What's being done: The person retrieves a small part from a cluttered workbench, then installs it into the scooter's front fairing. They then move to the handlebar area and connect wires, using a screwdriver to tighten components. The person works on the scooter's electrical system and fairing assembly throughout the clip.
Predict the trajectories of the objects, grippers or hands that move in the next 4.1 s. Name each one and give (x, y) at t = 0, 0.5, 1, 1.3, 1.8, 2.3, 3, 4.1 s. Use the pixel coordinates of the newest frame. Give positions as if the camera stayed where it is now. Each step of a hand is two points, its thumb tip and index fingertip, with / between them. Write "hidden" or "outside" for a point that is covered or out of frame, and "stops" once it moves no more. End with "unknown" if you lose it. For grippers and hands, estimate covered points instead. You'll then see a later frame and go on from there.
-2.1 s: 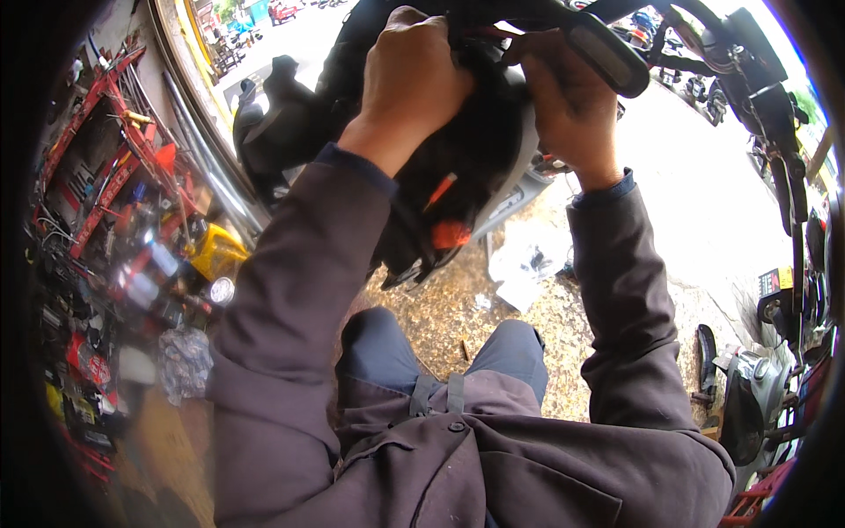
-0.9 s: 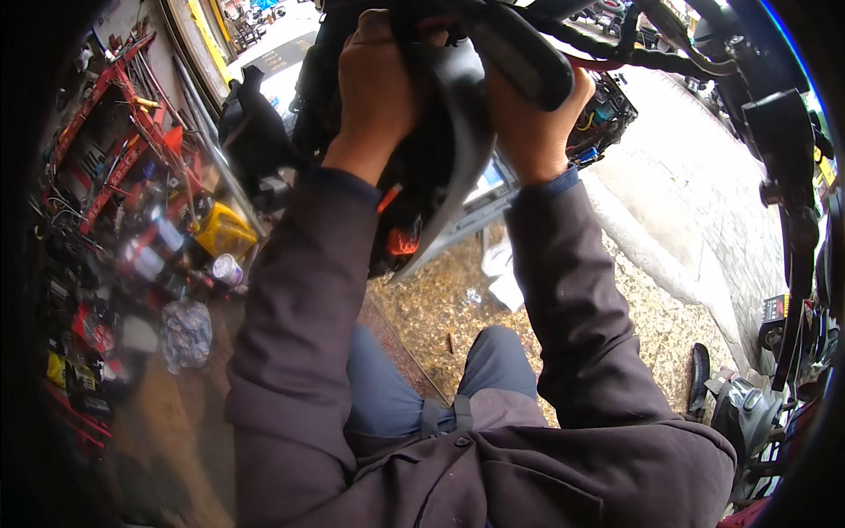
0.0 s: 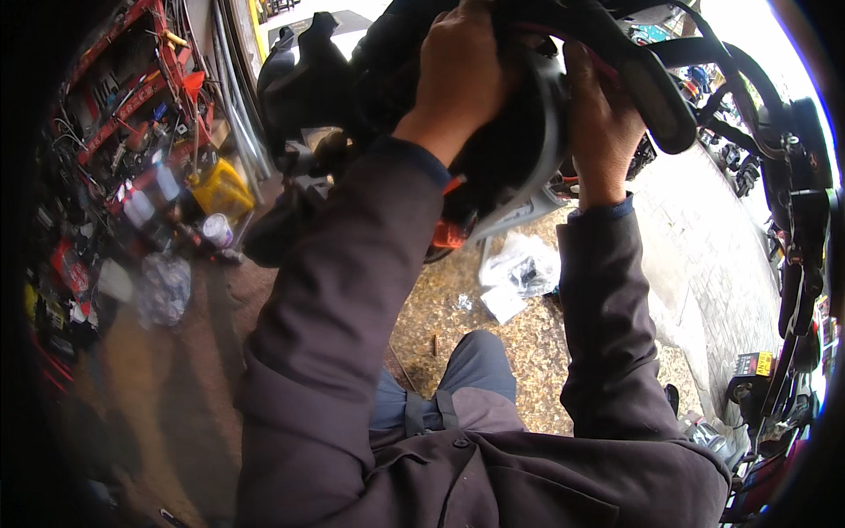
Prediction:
left hand: (515, 38)/(499, 10) (528, 47)/(509, 16) (513, 34)/(507, 1) (557, 48)/(542, 28) (569, 42)/(564, 20) (553, 31)/(550, 32) (566, 66)/(548, 24) (128, 309)/(146, 296)
right hand: (562, 58)/(575, 42) (606, 89)/(615, 79) (603, 89)/(611, 81) (598, 77)/(610, 67) (589, 61)/(594, 45) (599, 54)/(593, 43) (589, 66)/(592, 43) (490, 354)/(493, 373)

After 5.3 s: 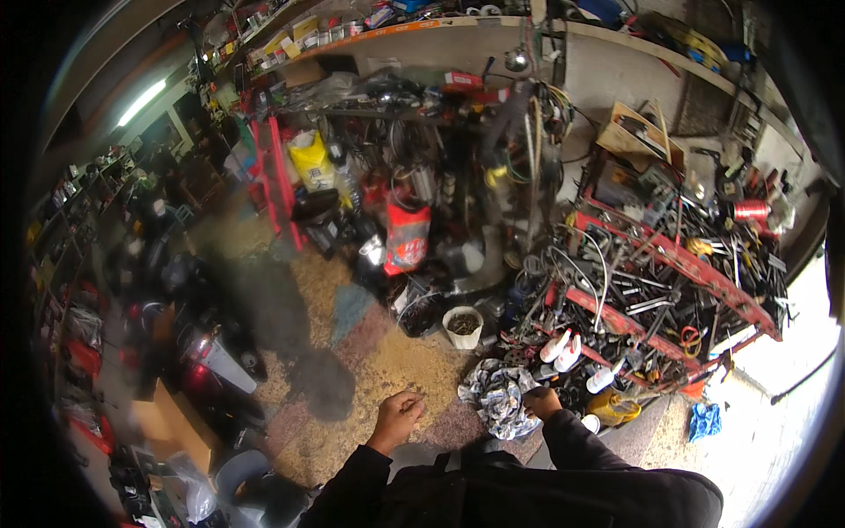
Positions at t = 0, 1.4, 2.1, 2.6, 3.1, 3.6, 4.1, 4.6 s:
left hand: (421, 404)/(421, 403) (357, 193)/(359, 195) (406, 84)/(404, 85) unknown
right hand: (523, 398)/(523, 402) (471, 336)/(469, 341) (394, 351)/(388, 355) (366, 331)/(365, 339) (369, 326)/(368, 335) (360, 328)/(359, 335) (363, 323)/(362, 330) (369, 319)/(368, 327)

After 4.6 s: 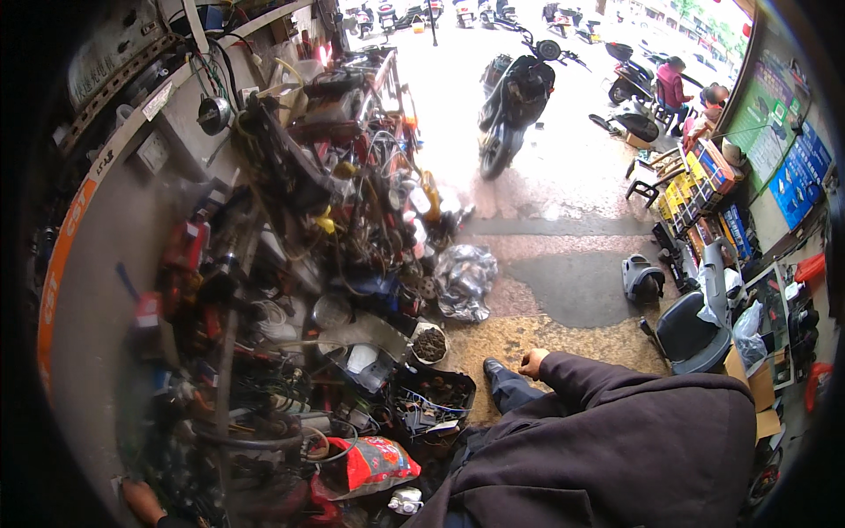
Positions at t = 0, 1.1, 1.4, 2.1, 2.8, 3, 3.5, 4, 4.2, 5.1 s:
thin black cable tie: hidden hidden (382, 415) (592, 187) (618, 121) (632, 101) (588, 56) (556, 57) stops
right hand: (518, 373)/(523, 372) (521, 366)/(532, 366) (438, 377)/(430, 369) (616, 203)/(614, 208) (635, 130)/(634, 133) (632, 106)/(632, 108) (604, 60)/(603, 62) (561, 55)/(562, 59) (556, 55)/(556, 58) (550, 54)/(551, 57)

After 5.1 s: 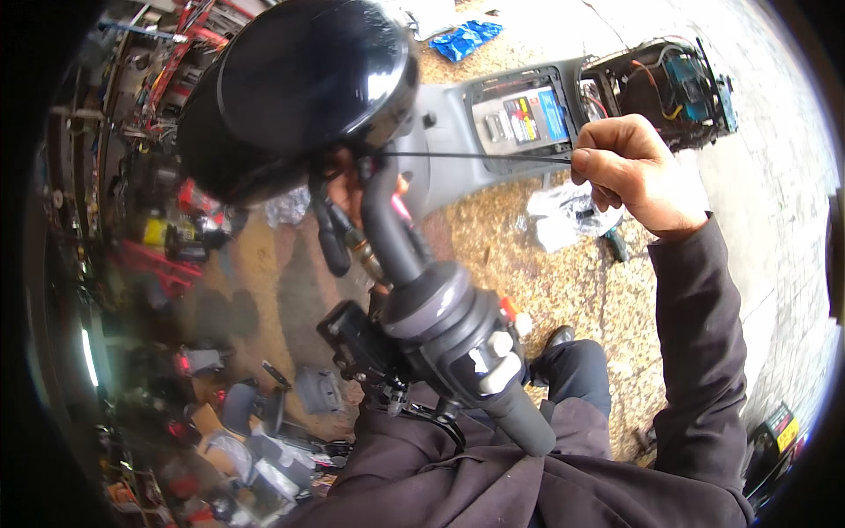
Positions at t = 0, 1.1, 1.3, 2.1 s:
left hand: (381, 173)/(369, 163) (398, 132)/(381, 125) (395, 127)/(365, 114) (375, 124)/(369, 117)
right hand: (573, 156)/(574, 177) (564, 105)/(565, 112) (575, 127)/(578, 137) (605, 114)/(618, 137)

